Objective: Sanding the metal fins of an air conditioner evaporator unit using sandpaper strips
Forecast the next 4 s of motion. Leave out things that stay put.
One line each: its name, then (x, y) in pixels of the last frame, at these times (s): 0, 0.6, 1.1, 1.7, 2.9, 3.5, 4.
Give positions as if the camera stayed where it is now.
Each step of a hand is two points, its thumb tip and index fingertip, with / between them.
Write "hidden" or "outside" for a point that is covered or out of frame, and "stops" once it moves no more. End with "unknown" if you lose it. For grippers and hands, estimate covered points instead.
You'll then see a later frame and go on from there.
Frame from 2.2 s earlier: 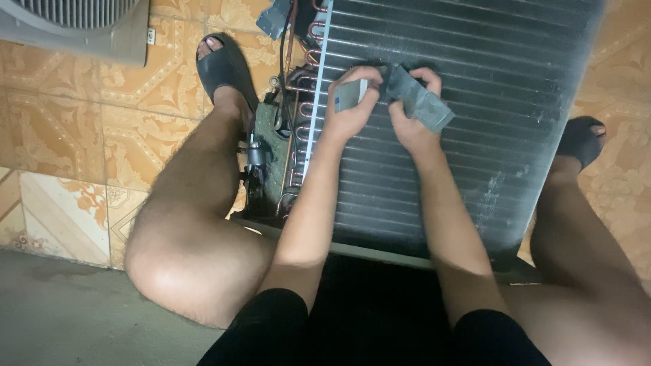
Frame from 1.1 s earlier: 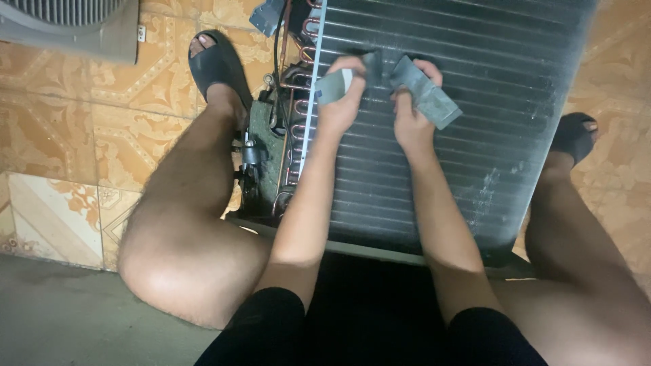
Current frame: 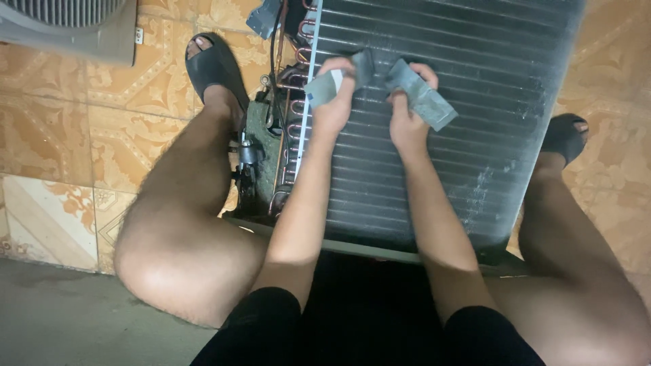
gray sandpaper strip with white stripe: (335, 83) (346, 87) (346, 87) (341, 81) (344, 84) stops
left hand: (349, 81)/(353, 70) (363, 86)/(370, 74) (365, 87)/(373, 76) (359, 79)/(364, 68) (363, 82)/(368, 70) (365, 77)/(372, 66) (366, 76)/(373, 65)
right hand: (398, 92)/(411, 67) (391, 94)/(399, 68) (391, 94)/(398, 68) (394, 86)/(405, 61) stops

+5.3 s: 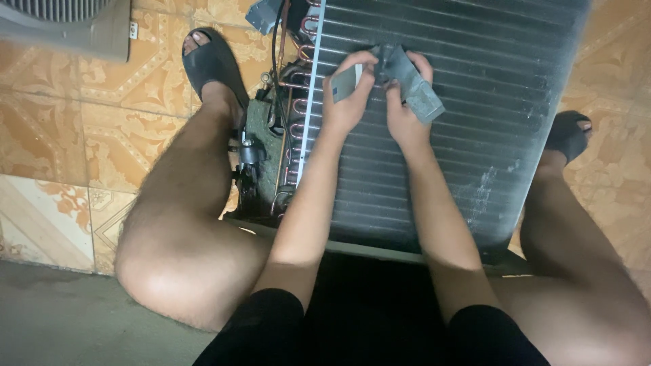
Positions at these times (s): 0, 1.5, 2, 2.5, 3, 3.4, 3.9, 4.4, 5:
left hand: (369, 72)/(375, 61) (370, 75)/(376, 64) (368, 77)/(375, 67) (367, 75)/(374, 66) (365, 76)/(372, 65) (364, 79)/(372, 68) (364, 84)/(372, 71) (366, 85)/(372, 69) (365, 85)/(373, 75)
right hand: (395, 85)/(409, 55) (390, 87)/(400, 58) (393, 94)/(400, 61) (394, 94)/(406, 60) (397, 94)/(406, 64) stops

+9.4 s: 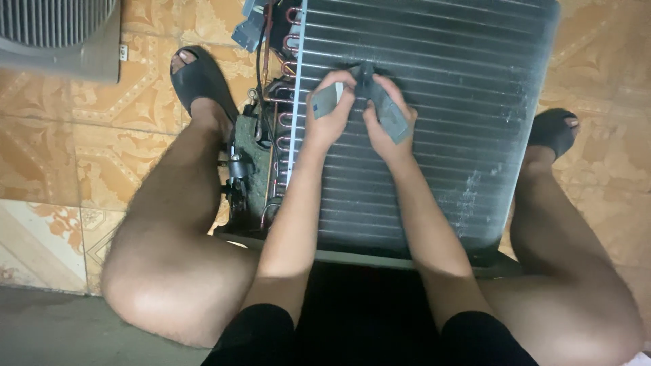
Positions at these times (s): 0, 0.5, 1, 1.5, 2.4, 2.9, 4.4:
gray sandpaper strip: (388, 110) (391, 111) (394, 112) (394, 113) (397, 112) (397, 104) (394, 97)
left hand: (350, 92)/(356, 86) (351, 94)/(359, 89) (350, 96)/(358, 91) (350, 99)/(356, 93) (342, 101)/(349, 94) (343, 94)/(349, 84) (352, 82)/(358, 73)
right hand: (371, 104)/(375, 76) (372, 107)/(376, 79) (377, 111)/(380, 84) (378, 111)/(381, 87) (382, 111)/(385, 86) (381, 106)/(391, 81) (375, 99)/(380, 71)

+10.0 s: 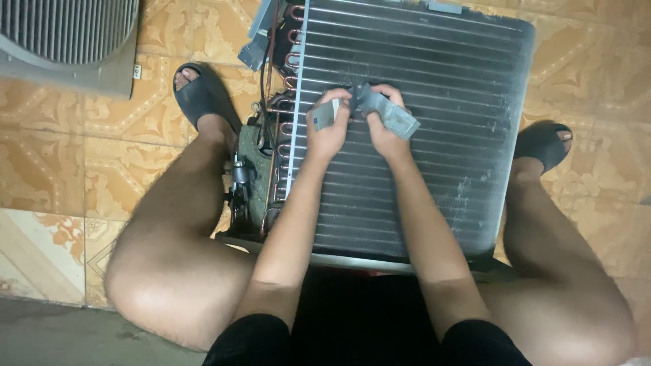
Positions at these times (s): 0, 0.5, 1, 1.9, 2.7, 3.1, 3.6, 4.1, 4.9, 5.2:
gray sandpaper strip with white stripe: (330, 112) (330, 109) (325, 109) (333, 115) (328, 102) (323, 126) (326, 125) (327, 125) (317, 119) (317, 117)
left hand: (345, 104)/(351, 98) (346, 101)/(352, 94) (341, 105)/(343, 97) (345, 109)/(337, 84) (340, 101)/(342, 84) (336, 126)/(339, 106) (344, 123)/(344, 106) (343, 123)/(345, 105) (329, 115)/(333, 102) (330, 113)/(333, 98)
right hand: (374, 112)/(375, 90) (372, 112)/(374, 88) (374, 114)/(378, 85) (379, 104)/(380, 85) (379, 107)/(384, 84) (382, 120)/(378, 102) (382, 118)/(377, 102) (379, 117)/(374, 101) (388, 117)/(381, 100) (389, 115)/(386, 98)

